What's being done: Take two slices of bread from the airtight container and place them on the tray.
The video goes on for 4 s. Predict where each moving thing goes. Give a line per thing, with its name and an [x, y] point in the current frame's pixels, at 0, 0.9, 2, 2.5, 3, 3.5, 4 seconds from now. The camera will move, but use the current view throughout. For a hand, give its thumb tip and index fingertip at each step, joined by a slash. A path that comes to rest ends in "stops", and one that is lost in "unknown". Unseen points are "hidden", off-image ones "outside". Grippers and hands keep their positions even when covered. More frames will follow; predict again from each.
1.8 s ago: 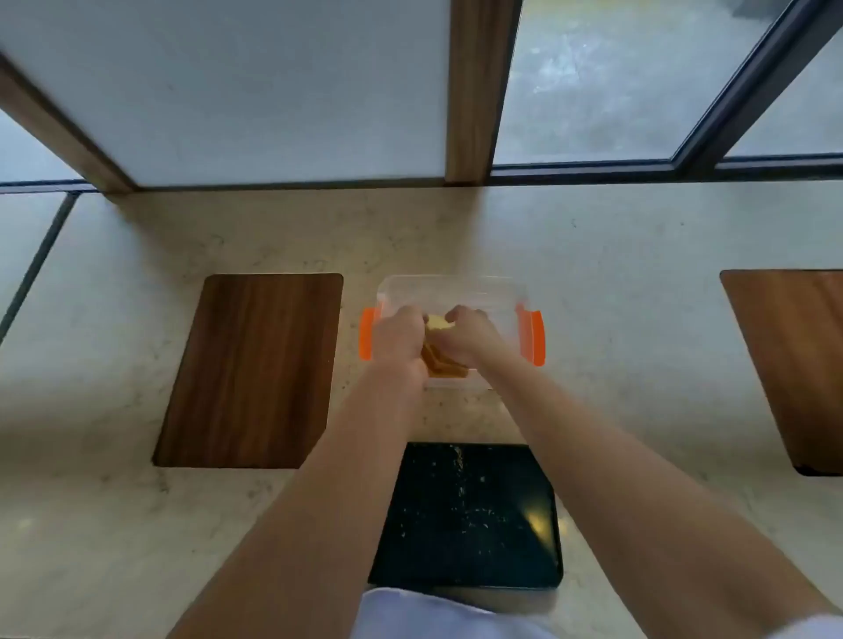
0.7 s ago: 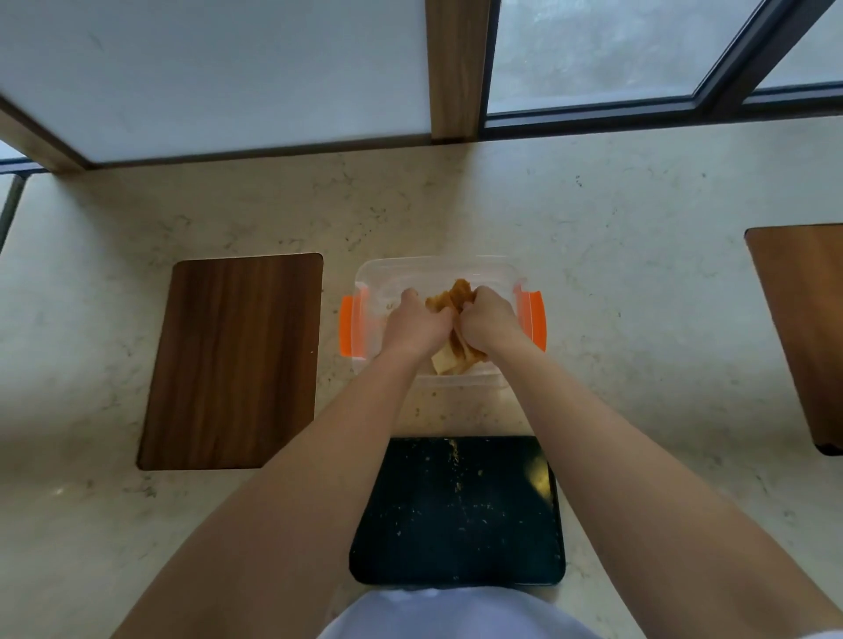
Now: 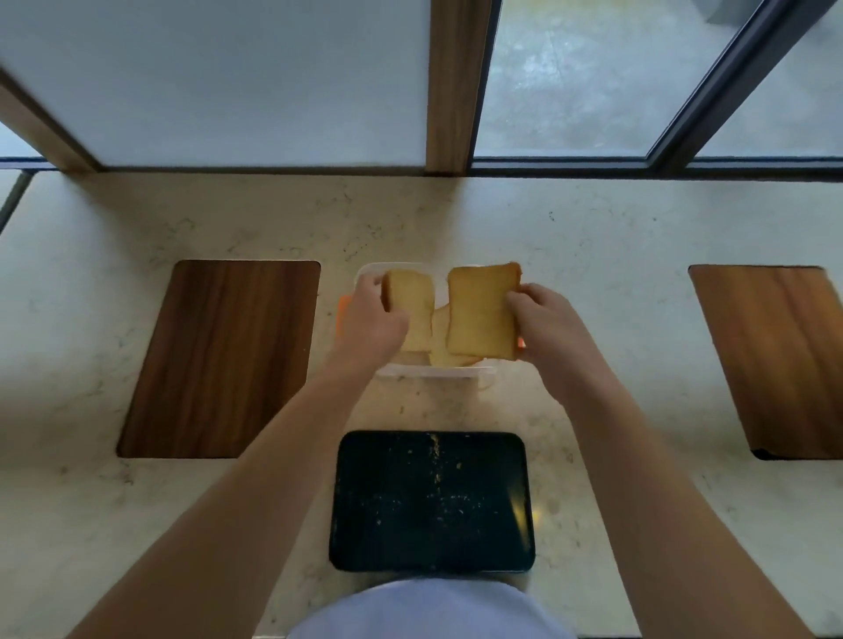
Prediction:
slice of bread: [483, 311] [412, 510] [377, 472] [374, 468] [369, 469] [379, 479] [381, 529]
slice of bread: [408, 311] [303, 548] [302, 562] [305, 563] [314, 558] [321, 553] [320, 550]
left hand: [397, 312]/[385, 277] [295, 546]/[294, 516] [296, 555]/[300, 525] [301, 557]/[303, 529] [305, 555]/[306, 530] [311, 552]/[312, 526] [310, 550]/[311, 523]
right hand: [510, 294]/[495, 297] [409, 497]/[419, 485] [389, 504]/[410, 440] [389, 494]/[409, 441] [379, 493]/[385, 436] [378, 505]/[396, 439] [387, 509]/[391, 459]

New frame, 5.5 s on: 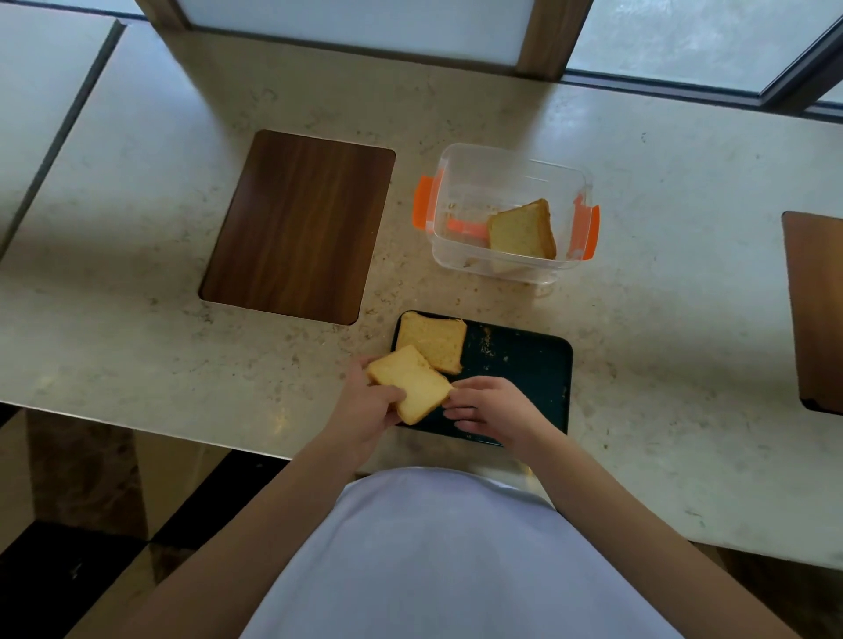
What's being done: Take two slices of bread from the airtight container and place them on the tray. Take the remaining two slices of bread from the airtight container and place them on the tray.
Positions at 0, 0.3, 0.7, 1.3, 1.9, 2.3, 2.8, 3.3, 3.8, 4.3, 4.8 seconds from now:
slice of bread: [410, 383] [426, 398] [425, 401] [421, 399] [429, 403] stops
slice of bread: [522, 232] [522, 232] [522, 232] [522, 232] [522, 232] [522, 232] [517, 240] [520, 228] [533, 201] [505, 341] [494, 373]
slice of bread: hidden hidden hidden hidden hidden hidden hidden hidden [544, 161] [516, 296] [492, 324]
left hand: [401, 395]/[386, 362] [397, 391]/[396, 389] [398, 402]/[387, 377] [403, 401]/[394, 383] [453, 259]/[454, 262] [514, 189]/[512, 203] [519, 207]/[521, 219] [521, 201]/[516, 205] [524, 192]/[519, 185] [503, 300]/[508, 307] [471, 322]/[489, 335]
right hand: [448, 392]/[446, 388] [467, 400]/[465, 386] [458, 400]/[453, 383] [448, 403]/[456, 380] [516, 259]/[511, 257] [529, 205]/[535, 209] [512, 213]/[539, 226] [528, 201]/[536, 210] [545, 173]/[566, 163] [529, 321]/[531, 311] [503, 356]/[512, 353]

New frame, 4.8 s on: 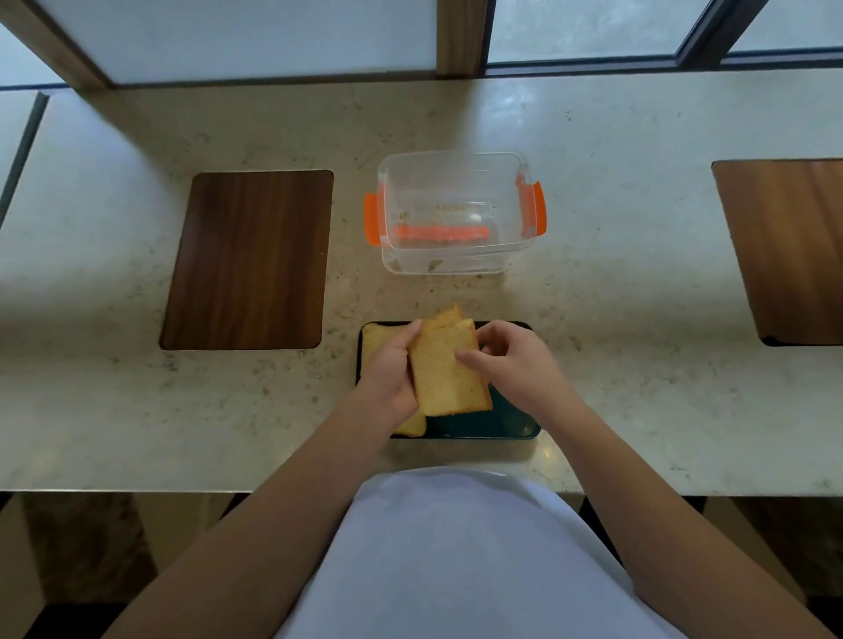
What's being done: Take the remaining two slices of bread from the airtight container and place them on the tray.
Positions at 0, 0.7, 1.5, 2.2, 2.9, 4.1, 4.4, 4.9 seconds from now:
slice of bread: [449, 368] [503, 356] [499, 348] stops
slice of bread: [444, 320] [406, 367] [432, 389] [466, 369] [501, 406] stops
left hand: [422, 322]/[444, 332] [393, 365]/[386, 361] [417, 380]/[412, 370] [444, 371]/[438, 350] [478, 409]/[460, 382] [464, 405]/[456, 375] [467, 404]/[461, 380] [469, 406]/[473, 375]
right hand: [454, 350]/[465, 346] [519, 372]/[519, 372] [507, 370]/[508, 378] [500, 380]/[499, 374] [530, 415]/[530, 408] [531, 428]/[533, 416] [532, 427]/[535, 415] [544, 411]/[523, 370]

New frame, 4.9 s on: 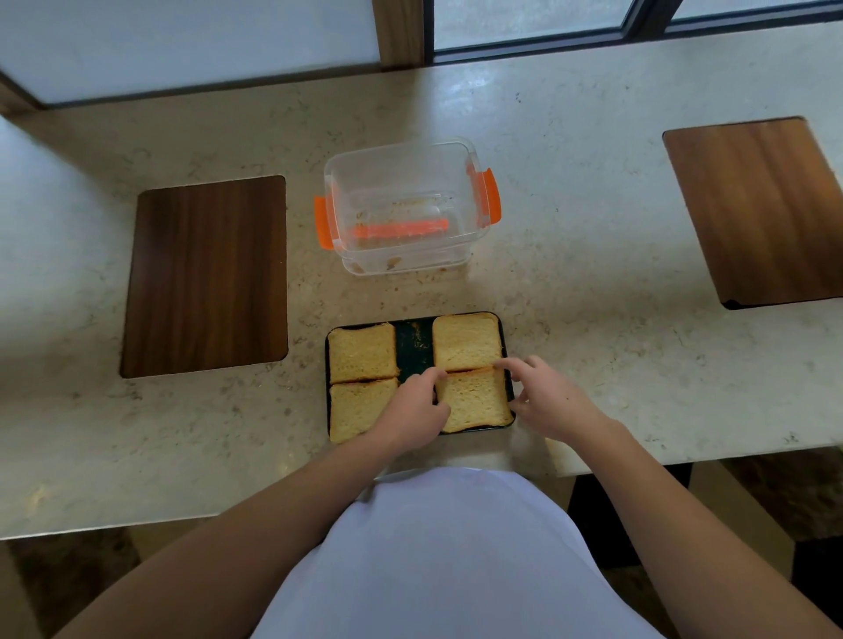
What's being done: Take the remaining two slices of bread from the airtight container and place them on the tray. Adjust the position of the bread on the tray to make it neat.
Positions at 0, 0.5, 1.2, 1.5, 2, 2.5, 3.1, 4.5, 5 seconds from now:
left hand: [441, 402]/[444, 370] [451, 396]/[447, 368] [313, 361]/[320, 358] [328, 365]/[332, 372] [343, 359]/[351, 357] [327, 414]/[329, 418] [346, 377]/[337, 366] [434, 355]/[423, 328] [431, 362]/[436, 355]
right hand: [517, 398]/[493, 360] [509, 388]/[498, 364] [388, 379]/[399, 361] [389, 371]/[401, 351] [405, 373]/[417, 355] [388, 407]/[393, 408] [410, 373]/[428, 354] [482, 362]/[500, 346] [471, 355]/[488, 345]

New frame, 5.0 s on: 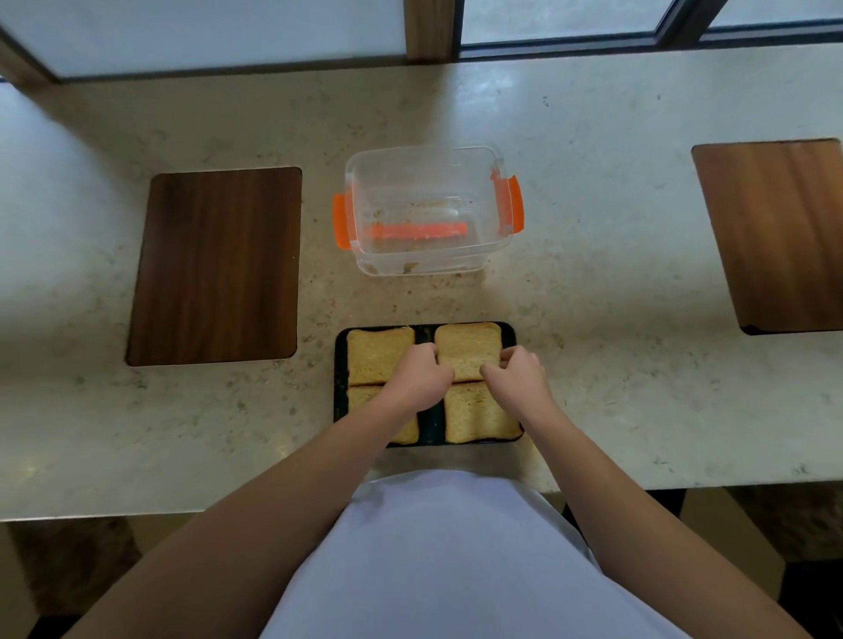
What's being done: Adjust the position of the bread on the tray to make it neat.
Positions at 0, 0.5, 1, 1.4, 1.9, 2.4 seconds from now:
slice of bread: [481, 412] [480, 410] [474, 412] [462, 414] stops
left hand: [443, 371]/[447, 363] [447, 413]/[436, 387] [455, 414]/[438, 392] [439, 397]/[435, 400] [448, 370]/[425, 355] [457, 369]/[432, 354]
right hand: [483, 367]/[501, 356] [510, 388]/[521, 381] [493, 404]/[503, 396] [485, 397]/[491, 401] [479, 374]/[495, 358] [487, 375]/[504, 360]

